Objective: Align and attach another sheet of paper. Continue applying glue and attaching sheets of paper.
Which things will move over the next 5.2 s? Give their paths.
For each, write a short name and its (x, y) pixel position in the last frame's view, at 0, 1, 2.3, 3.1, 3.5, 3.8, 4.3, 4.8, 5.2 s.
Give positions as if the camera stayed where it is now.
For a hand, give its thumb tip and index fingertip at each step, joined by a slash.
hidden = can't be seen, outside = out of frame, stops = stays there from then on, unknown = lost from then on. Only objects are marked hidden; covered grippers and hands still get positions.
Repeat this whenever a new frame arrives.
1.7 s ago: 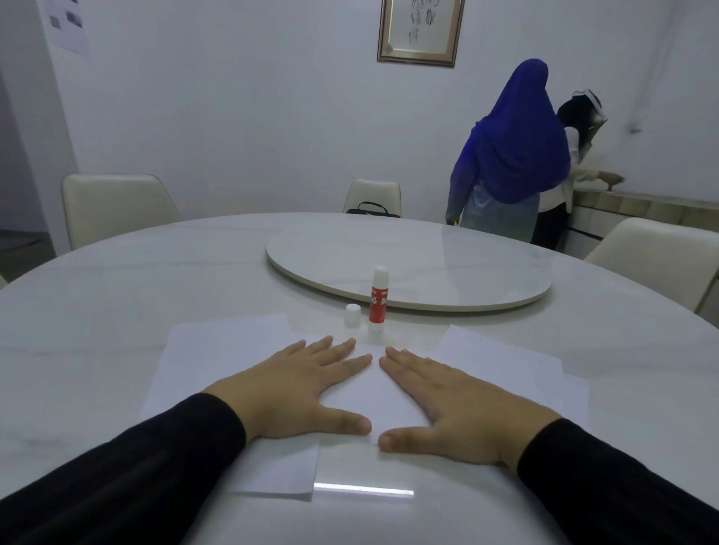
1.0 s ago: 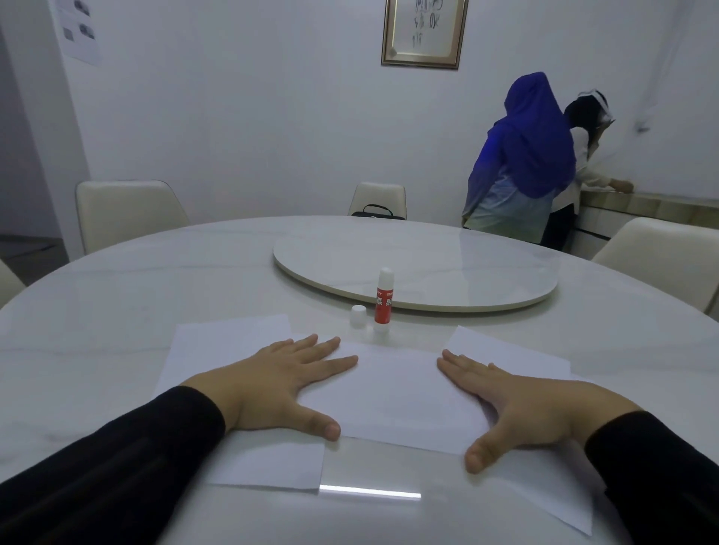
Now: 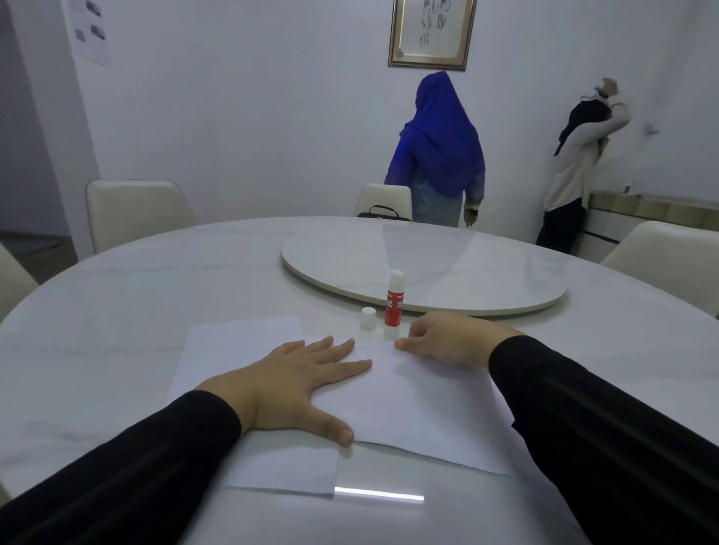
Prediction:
red and white glue stick: (394, 305) (394, 305) (394, 305) (394, 305) (394, 305) (394, 305) (394, 305) (394, 305) (397, 290)
white paper sheet: (413, 402) (497, 306) (436, 292) stops
white paper sheet: (238, 354) (238, 354) (238, 354) (278, 382) (281, 382) (380, 342) (394, 383) (397, 384) (377, 385)
left hand: (352, 439)/(376, 360) (359, 369)/(359, 335) (361, 383)/(368, 340) (350, 398)/(306, 366) (310, 348)/(300, 358) (374, 377)/(394, 370) (361, 410)/(373, 363) (348, 395)/(367, 356) (354, 405)/(356, 342)
right hand: (394, 343)/(417, 357) (523, 291)/(518, 297) (469, 293)/(473, 284) (446, 362)/(448, 365) (435, 359)/(433, 359) (432, 314)/(410, 337) (460, 378)/(463, 351) (384, 304)/(413, 285) (390, 287)/(393, 294)

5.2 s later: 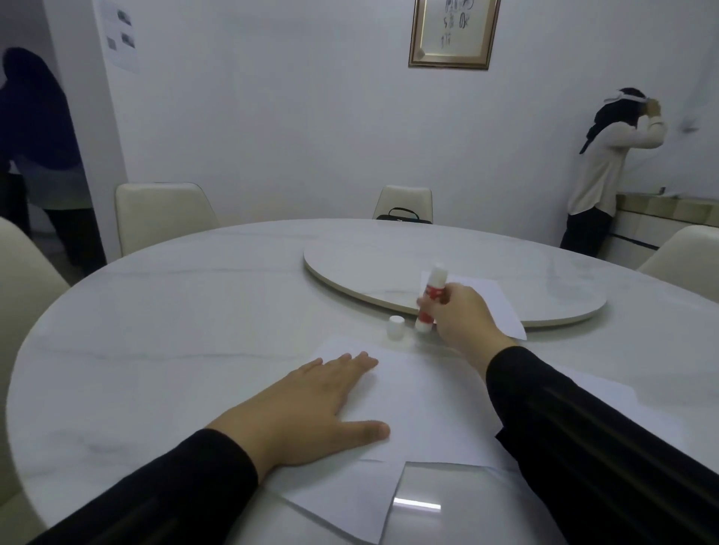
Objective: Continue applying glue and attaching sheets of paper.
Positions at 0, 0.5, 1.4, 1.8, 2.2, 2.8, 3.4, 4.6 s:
red and white glue stick: (430, 300) (410, 322) (376, 336) (373, 360) (374, 408) (415, 420) (547, 429) (617, 436)
white paper sheet: (416, 407) (403, 408) (403, 409) (419, 409) (452, 410) (454, 413) (446, 411) (458, 415)
left hand: (387, 424)/(387, 354) (374, 400)/(382, 353) (374, 411)/(373, 352) (348, 378)/(370, 354) (366, 394)/(373, 362) (364, 407)/(369, 356) (362, 406)/(368, 357) (518, 439)/(515, 388)
right hand: (420, 295)/(424, 303) (397, 314)/(403, 319) (370, 332)/(364, 328) (367, 356)/(360, 356) (362, 399)/(358, 396) (400, 405)/(395, 405) (522, 419)/(518, 419) (581, 425)/(577, 426)

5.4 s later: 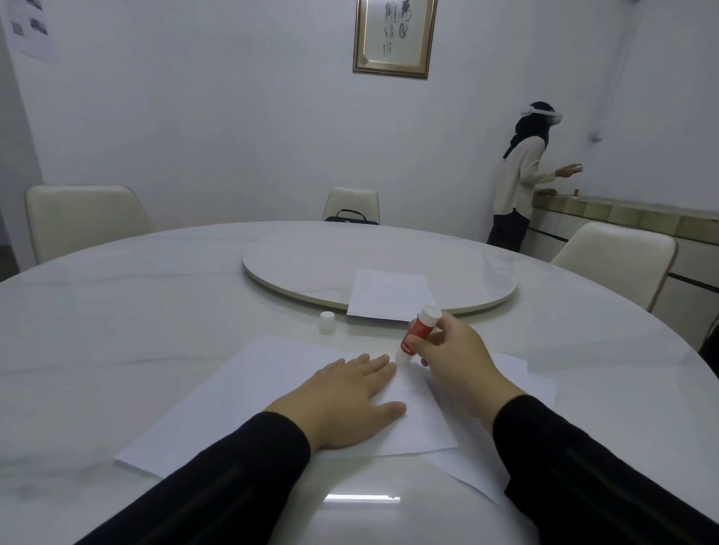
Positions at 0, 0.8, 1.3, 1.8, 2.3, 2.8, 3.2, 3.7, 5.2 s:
red and white glue stick: (417, 334) (451, 405) (489, 341) (415, 348) (473, 373) (492, 358) (489, 355) (366, 318) (401, 426)
white paper sheet: (359, 399) (362, 402) (363, 403) (362, 404) (362, 402) (342, 408) (321, 404) (324, 407) (311, 408)
left hand: (402, 401)/(397, 356) (403, 403)/(398, 358) (403, 402)/(399, 358) (401, 402)/(399, 358) (399, 402)/(399, 360) (349, 408)/(338, 362) (349, 384)/(343, 344) stops
right hand: (410, 337)/(410, 331) (438, 411)/(439, 413) (482, 336)/(468, 339) (409, 355)/(405, 352) (463, 382)/(450, 376) (487, 355)/(473, 354) (480, 356)/(469, 352) (358, 323)/(360, 317) (386, 434)/(380, 422)

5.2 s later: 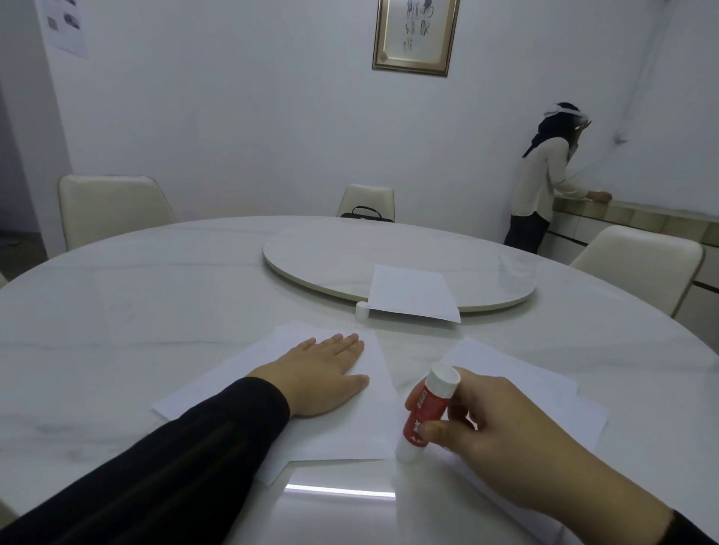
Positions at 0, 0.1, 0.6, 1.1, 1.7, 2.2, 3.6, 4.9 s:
red and white glue stick: (427, 412) (432, 412) (390, 305) (387, 323) (421, 409) (477, 275) (385, 298) (385, 298)
white paper sheet: (331, 396) (333, 396) (341, 396) (342, 396) (329, 394) (336, 398) (322, 382) (343, 380)
white paper sheet: (517, 388) (517, 388) (517, 388) (517, 388) (517, 388) (517, 388) (517, 388) (593, 322)
left hand: (364, 373)/(365, 337) (363, 374)/(364, 337) (364, 373)/(363, 334) (365, 374)/(364, 335) (363, 374)/(363, 337) (364, 365)/(343, 333) (347, 363)/(330, 330) (356, 364)/(327, 342)
right hand: (411, 421)/(406, 408) (423, 426)/(412, 415) (378, 310)/(381, 307) (381, 329)/(384, 323) (406, 423)/(402, 403) (486, 291)/(475, 271) (467, 308)/(483, 305) (637, 302)/(652, 312)

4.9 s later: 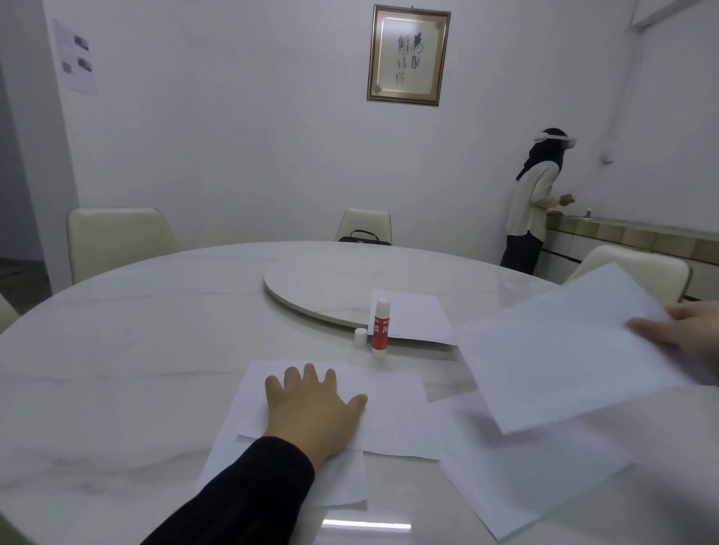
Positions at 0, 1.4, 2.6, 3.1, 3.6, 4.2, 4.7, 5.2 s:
white paper sheet: (343, 407) (392, 453) hidden hidden hidden hidden hidden hidden
white paper sheet: (573, 348) (349, 391) (347, 405) (345, 410) stops
left hand: (355, 391)/(327, 370) (275, 373)/(269, 376) (276, 387)/(271, 383) (273, 384)/(270, 365) (337, 352)/(337, 320) (336, 429)/(341, 366) (320, 426)/(323, 365) (322, 425)/(325, 364)
right hand: (617, 326)/(633, 335) (414, 383)/(425, 383) (415, 409)/(431, 408) (409, 411)/(430, 393) (334, 401)/(349, 335) (354, 441)/(364, 367) (391, 449)/(391, 372) (355, 418)/(374, 369)

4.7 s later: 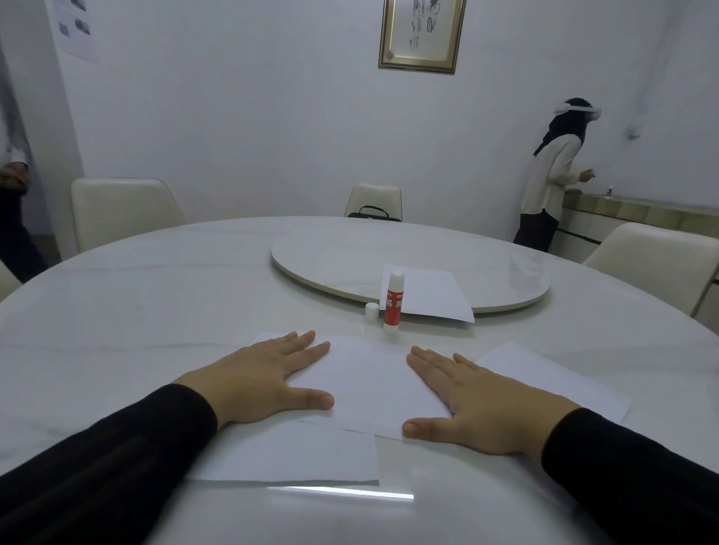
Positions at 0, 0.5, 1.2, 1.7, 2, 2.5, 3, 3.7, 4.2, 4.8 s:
white paper sheet: (362, 388) (361, 389) (367, 388) (378, 398) (383, 398) (403, 394) (499, 339) (445, 279) (431, 292) hidden
white paper sheet: (292, 444) (292, 444) (292, 444) (292, 444) (292, 444) (292, 444) (292, 444) (292, 444) (292, 444) (360, 384)
left hand: (329, 403)/(332, 339) (332, 402)/(334, 338) (332, 403)/(336, 336) (331, 388)/(329, 331) (331, 387)/(324, 328) (325, 375)/(321, 331) (312, 351)/(324, 331) (316, 361)/(325, 329) (318, 359)/(325, 325) (326, 369)/(346, 348)
right hand: (406, 429)/(405, 348) (367, 395)/(386, 345) (367, 342)/(389, 332) (400, 360)/(412, 353) (409, 357)/(417, 358) (434, 349)/(440, 356) (534, 315)/(517, 312) (477, 286)/(482, 291) (456, 279)/(481, 296) (377, 302)/(387, 307)

